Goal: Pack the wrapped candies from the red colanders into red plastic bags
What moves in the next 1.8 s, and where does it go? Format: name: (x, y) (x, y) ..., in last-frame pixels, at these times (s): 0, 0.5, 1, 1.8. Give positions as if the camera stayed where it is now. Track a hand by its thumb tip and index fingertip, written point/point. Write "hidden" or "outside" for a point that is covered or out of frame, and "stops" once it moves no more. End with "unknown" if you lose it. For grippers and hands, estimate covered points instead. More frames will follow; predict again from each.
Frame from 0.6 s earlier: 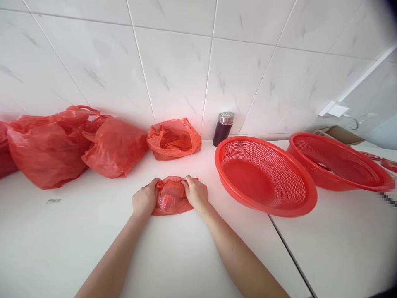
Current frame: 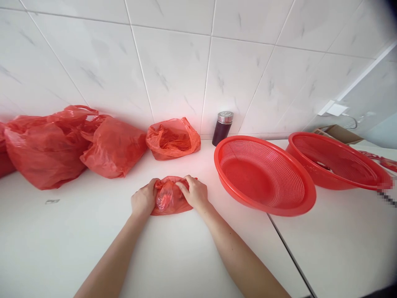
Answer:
small red plastic bag of candies: (171, 196) (170, 196) (154, 202) (168, 207)
left hand: (157, 186)/(159, 184) (148, 180)/(154, 180) (120, 189)/(126, 198) (164, 193)/(170, 190)
right hand: (178, 184)/(183, 183) (177, 190)/(188, 188) (188, 179)/(194, 191) (183, 185)/(188, 177)

